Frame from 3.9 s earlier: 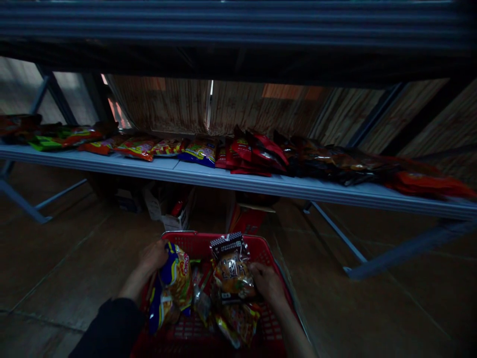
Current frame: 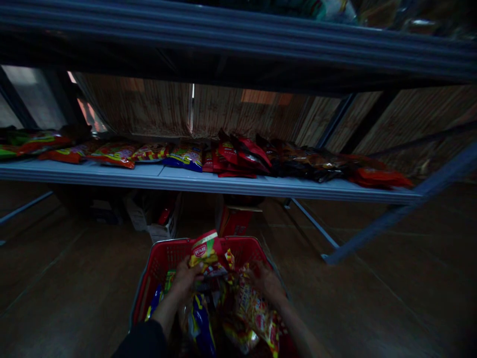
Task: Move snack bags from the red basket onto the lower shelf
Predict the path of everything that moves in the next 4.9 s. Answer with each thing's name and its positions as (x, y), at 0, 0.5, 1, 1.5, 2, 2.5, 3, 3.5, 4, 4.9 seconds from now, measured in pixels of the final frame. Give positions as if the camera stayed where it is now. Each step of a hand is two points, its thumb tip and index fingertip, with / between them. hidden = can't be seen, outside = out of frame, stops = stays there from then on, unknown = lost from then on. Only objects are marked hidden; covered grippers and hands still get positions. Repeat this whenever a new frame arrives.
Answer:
red onion-stick snack bag: (208, 255) (195, 256) (205, 260) (219, 264) (213, 279) (219, 267) (216, 270) (217, 273) (213, 277) (213, 252)
yellow striped shrimp snack bag: (255, 308) (251, 325) stops
left hand: (200, 263)/(199, 257) (185, 253)/(185, 253) unknown

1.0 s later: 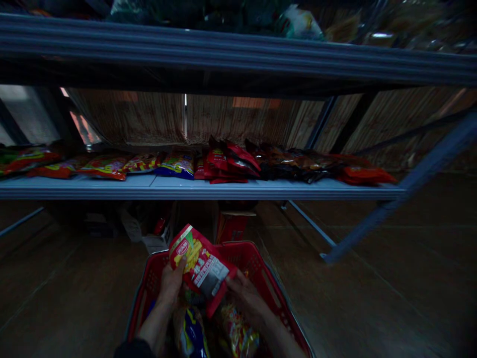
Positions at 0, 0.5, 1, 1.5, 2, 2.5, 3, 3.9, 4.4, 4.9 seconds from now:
red onion-stick snack bag: (202, 268) (216, 272) (210, 288) (216, 275) (213, 279) (214, 282) (210, 287) (209, 260) (195, 263) (210, 286)
right hand: (226, 278)/(222, 267) (242, 269)/(238, 268) (239, 271)/(235, 271) (244, 273)/(242, 273) (242, 273)/(236, 277) (242, 274)/(237, 277) (239, 284)/(235, 285) (232, 275)/(227, 272) (207, 309)/(200, 289) (228, 277)/(225, 274)

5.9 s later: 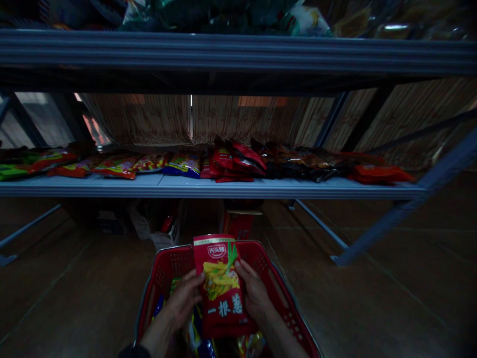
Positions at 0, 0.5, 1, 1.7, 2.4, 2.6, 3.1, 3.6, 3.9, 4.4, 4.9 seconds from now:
red onion-stick snack bag: (221, 284) (218, 264) (211, 266) (214, 262) (226, 196) (233, 156) (247, 147) (251, 148) (254, 150) stops
left hand: (206, 274)/(208, 269) (207, 265)/(207, 261) (201, 262)/(201, 259) (207, 268)/(198, 253) (217, 200)/(209, 191) (223, 156)/(220, 150) unknown
right hand: (234, 263)/(233, 260) (232, 259)/(233, 255) (231, 281)/(226, 272) (237, 267)/(235, 264) (256, 205)/(250, 206) (257, 161)/(254, 161) (265, 147)/(258, 144) (266, 141)/(258, 137) (268, 149)/(262, 144) (268, 153)/(257, 149) (263, 142)/(257, 141)

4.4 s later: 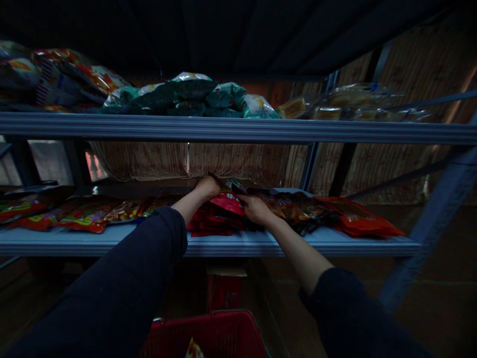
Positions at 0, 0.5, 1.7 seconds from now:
red onion-stick snack bag: (227, 203) (226, 203) (215, 204)
left hand: (218, 191)/(220, 191) (225, 193)/(224, 193) (151, 336)/(158, 329)
right hand: (242, 204)/(232, 199) (234, 195)/(231, 192) (215, 196)/(217, 192)

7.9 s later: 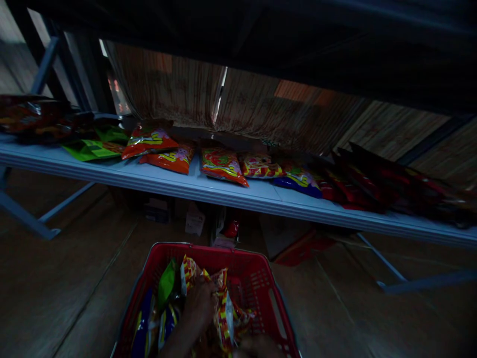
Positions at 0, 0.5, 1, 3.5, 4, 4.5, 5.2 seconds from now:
yellow striped shrimp snack bag: (226, 316) (235, 310) (230, 299) (242, 305) (233, 302) (228, 303) (237, 285)
left hand: (213, 297)/(217, 297) (217, 269)/(211, 262) (213, 273)/(211, 269) (234, 300)/(226, 288) unknown

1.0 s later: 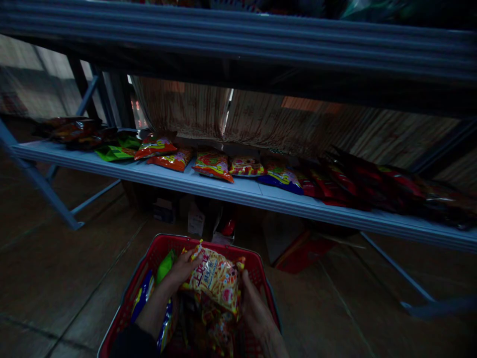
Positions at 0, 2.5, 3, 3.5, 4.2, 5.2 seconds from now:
yellow striped shrimp snack bag: (215, 278) (225, 284) (216, 280) (210, 278) (221, 267) (214, 272)
left hand: (201, 255)/(202, 255) (216, 276)/(213, 271) unknown
right hand: (244, 271)/(233, 264) (242, 270)/(235, 270) (241, 276)/(232, 272) (231, 294)/(223, 276) (235, 276)/(230, 267) (230, 280)/(221, 269)

